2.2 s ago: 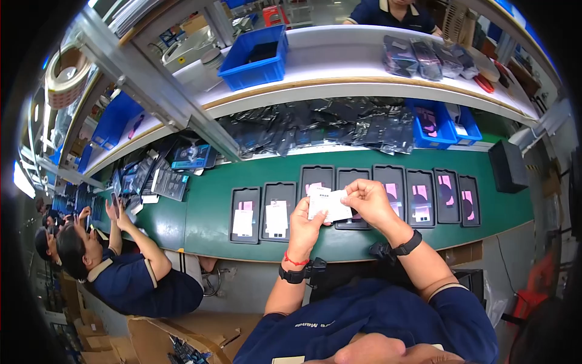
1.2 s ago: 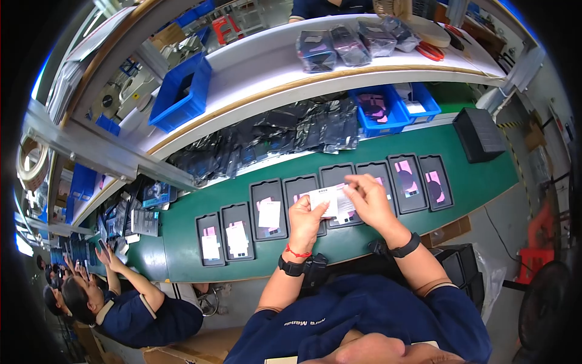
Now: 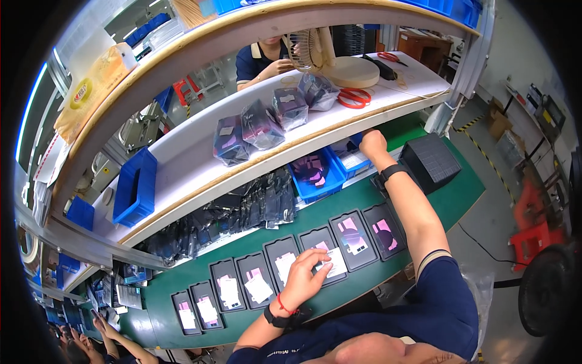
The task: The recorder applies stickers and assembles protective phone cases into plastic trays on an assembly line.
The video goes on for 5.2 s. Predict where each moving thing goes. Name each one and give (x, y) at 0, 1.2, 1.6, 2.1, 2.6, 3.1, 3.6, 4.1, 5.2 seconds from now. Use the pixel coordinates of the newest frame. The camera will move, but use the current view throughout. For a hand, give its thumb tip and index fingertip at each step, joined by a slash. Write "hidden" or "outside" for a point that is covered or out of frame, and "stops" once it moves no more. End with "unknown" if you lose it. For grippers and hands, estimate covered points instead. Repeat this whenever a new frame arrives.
stack of white cards: hidden (329, 244) (319, 243) (337, 235) hidden hidden hidden hidden hidden
white instruction card: hidden (340, 253) (355, 240) (349, 242) stops
white instruction card: hidden hidden hidden (385, 235) (383, 241) (375, 243) stops
left hand: (329, 266)/(327, 261) (321, 238)/(334, 232) (325, 244)/(326, 236) (340, 236)/(345, 229) (351, 157)/(342, 157) (238, 228)/(242, 218) (222, 213)/(225, 207) (174, 320)/(171, 314) (187, 324)/(179, 314)
right hand: (362, 139)/(364, 133) (359, 262)/(355, 257) (368, 258)/(367, 252) (388, 229)/(386, 231) (387, 238)/(394, 224) (378, 232)/(382, 217) (281, 240)/(282, 233) (246, 196)/(226, 183) (209, 329)/(209, 317)

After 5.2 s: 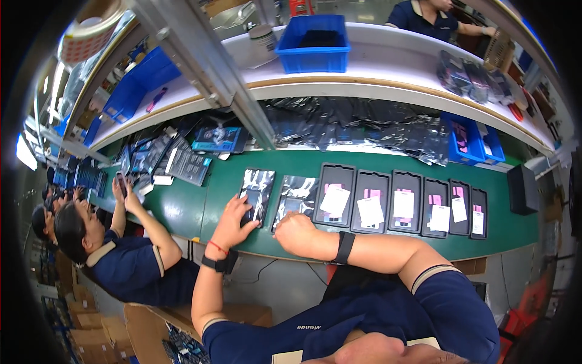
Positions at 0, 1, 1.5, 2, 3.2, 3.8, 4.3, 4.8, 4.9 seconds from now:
phone case in shiny bag: hidden hidden hidden (406, 141) (435, 200) stops
phone case in shiny bag: hidden hidden hidden (361, 135) (449, 187) (446, 202) hidden hidden hidden
phone case in shiny bag: hidden hidden hidden hidden (408, 115) (467, 202) (459, 199) (471, 196) (482, 207)
phone case in shiny bag: hidden hidden hidden hidden hidden hidden (357, 130) (424, 186) (437, 201)
left hand: (256, 223)/(250, 207) (279, 145)/(288, 125) (330, 228)/(337, 206) (346, 156)/(352, 145) (418, 223)/(435, 208) (431, 236)/(434, 209) (357, 141)/(366, 122) (442, 234)/(457, 221) (440, 240)/(455, 225)
right hand: (284, 237)/(289, 224) (370, 214)/(361, 197) (378, 139)/(372, 127) (403, 165)/(403, 160) (411, 123)/(411, 122) (446, 241)/(456, 214) (430, 239)/(445, 215) (464, 203)/(459, 201) (477, 211)/(473, 209)

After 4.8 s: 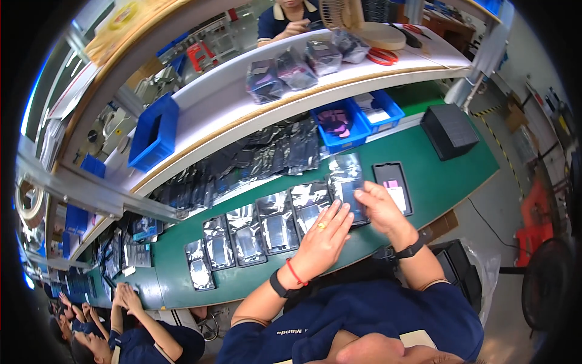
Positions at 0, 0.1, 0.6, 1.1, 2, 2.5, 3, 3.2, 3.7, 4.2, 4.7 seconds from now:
black plastic tray: (198, 265) (198, 265) (198, 265) (171, 282) hidden hidden hidden hidden hidden hidden hidden
black plastic tray: (217, 243) (217, 243) (213, 239) (180, 266) hidden hidden hidden hidden hidden hidden hidden
black plastic tray: (246, 235) (246, 235) (246, 235) (202, 259) (147, 282) (147, 282) (147, 282) hidden hidden hidden hidden
black plastic tray: (277, 223) (277, 223) (277, 223) (228, 246) (161, 275) stops
black plastic tray: (312, 205) (312, 205) (312, 205) (246, 241) (175, 267) stops
black plastic tray: (350, 200) (350, 200) (350, 200) (275, 229) (189, 260) stops
black plastic tray: hidden hidden hidden (295, 218) (210, 250) stops
black plastic tray: (392, 188) (392, 188) (393, 187) (319, 209) (236, 239) stops
phone case in shiny bag: (198, 264) (198, 264) (198, 264) (170, 281) hidden hidden hidden hidden hidden hidden hidden
phone case in shiny bag: (217, 242) (217, 242) (213, 236) (179, 265) hidden hidden hidden hidden hidden hidden hidden
phone case in shiny bag: (246, 233) (246, 233) (246, 233) (200, 259) (147, 282) (147, 282) (147, 282) hidden hidden hidden hidden
phone case in shiny bag: (277, 221) (277, 221) (277, 221) (228, 246) (160, 275) stops
phone case in shiny bag: (312, 203) (312, 203) (312, 203) (247, 240) (173, 267) stops
phone case in shiny bag: (347, 185) (378, 184) (390, 185) (313, 210) (237, 239) stops
phone case in shiny bag: (327, 186) (346, 193) (354, 194) (289, 219) (211, 249) stops
small stack of black trays: hidden hidden hidden hidden hidden hidden (421, 151) (393, 156) (313, 201) (281, 219) (281, 219)
left hand: (338, 235)/(347, 215) (340, 240)/(347, 220) (240, 245)/(219, 239) (205, 271)/(184, 264) (225, 269)/(222, 246) (440, 155)/(422, 157) (431, 163)/(429, 164) (400, 184)/(398, 176) (330, 223)/(315, 224) (271, 303)/(266, 300) (276, 318)/(280, 318)
right hand: (357, 190)/(350, 190) (384, 187)/(379, 186) (397, 191)/(405, 173) (328, 216)/(336, 200) (457, 122)/(469, 116) (444, 130)/(458, 127) (448, 127)/(462, 124) (444, 129)/(455, 120) (348, 216)/(349, 215) (397, 283)/(392, 285) (391, 277)/(387, 279)

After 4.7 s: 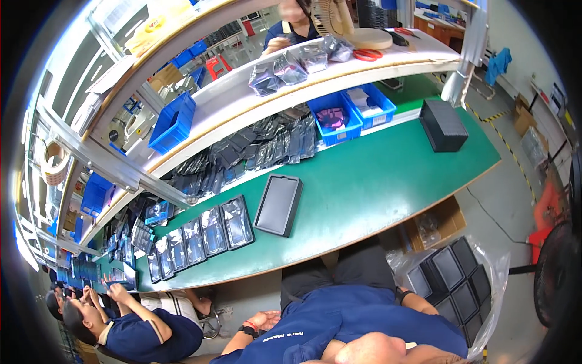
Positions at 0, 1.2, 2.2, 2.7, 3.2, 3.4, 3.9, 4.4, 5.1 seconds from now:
small stack of black trays: (278, 205) (278, 205) (333, 190) (325, 183) (329, 177) (325, 186) (337, 184) (336, 195) (412, 167)
black plastic tray: hidden hidden hidden hidden (280, 180) (260, 194) (261, 186) stops
left hand: (275, 317)/(280, 317) (306, 291)/(303, 288) (339, 193)/(334, 179) (328, 183)/(322, 186) (287, 192)/(285, 197) (283, 200)/(276, 205) (309, 192)/(302, 206) (330, 188)/(324, 201) (349, 215)/(347, 200)
right hand: (397, 284)/(394, 287) (410, 249)/(414, 251) (340, 180)/(347, 185) (336, 179)/(339, 179) (331, 168)/(334, 173) (330, 172)/(333, 178) (345, 169)/(345, 175) (346, 180)/(345, 185) (424, 167)/(432, 162)

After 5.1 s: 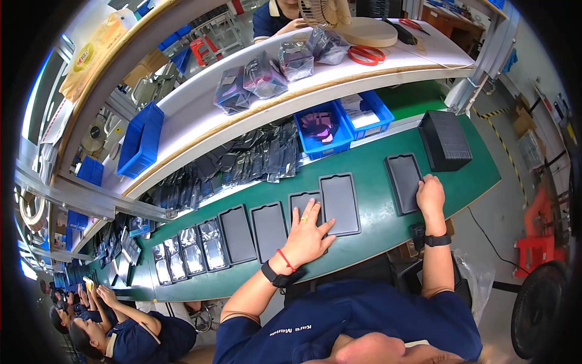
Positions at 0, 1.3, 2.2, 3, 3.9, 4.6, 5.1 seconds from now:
small stack of black trays: (405, 183) (396, 180) (396, 191) (425, 175) hidden hidden hidden
black plastic tray: (306, 214) (271, 238) stops
black plastic tray: hidden (346, 199) (337, 211) stops
black plastic tray: hidden hidden hidden (395, 180) (380, 194) stops
left hand: (332, 238)/(331, 220) (361, 195)/(351, 200) (412, 183)/(406, 194) (413, 200)/(407, 191) (273, 260)/(261, 250) (278, 254)/(265, 243) (264, 245)/(264, 238)
right hand: (418, 184)/(426, 178) (413, 180)/(412, 187) (415, 186)/(411, 193) (442, 168)/(439, 174) (330, 128)/(316, 117) (338, 134)/(321, 129) (338, 131)/(335, 120)

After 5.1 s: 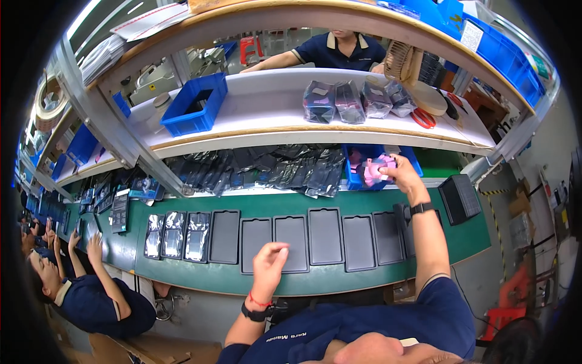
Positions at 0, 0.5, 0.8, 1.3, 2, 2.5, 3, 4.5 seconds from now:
bunch of pink stickers: (377, 169) (276, 237) (224, 252) (219, 257) (223, 256) (222, 254) (221, 255) (373, 227)
left hand: (286, 251)/(287, 245) (273, 243)/(286, 233) (219, 261)/(225, 249) (221, 264)/(218, 255) (223, 257)/(223, 250) (224, 258)/(225, 250) (223, 258)/(222, 249) (381, 236)/(380, 228)
right hand: (378, 171)/(377, 161) (285, 232)/(279, 218) (233, 229)/(228, 226) (233, 249)/(240, 243) (288, 236)/(290, 222) (264, 254)/(262, 227) (266, 231)/(263, 220) (389, 229)/(394, 228)

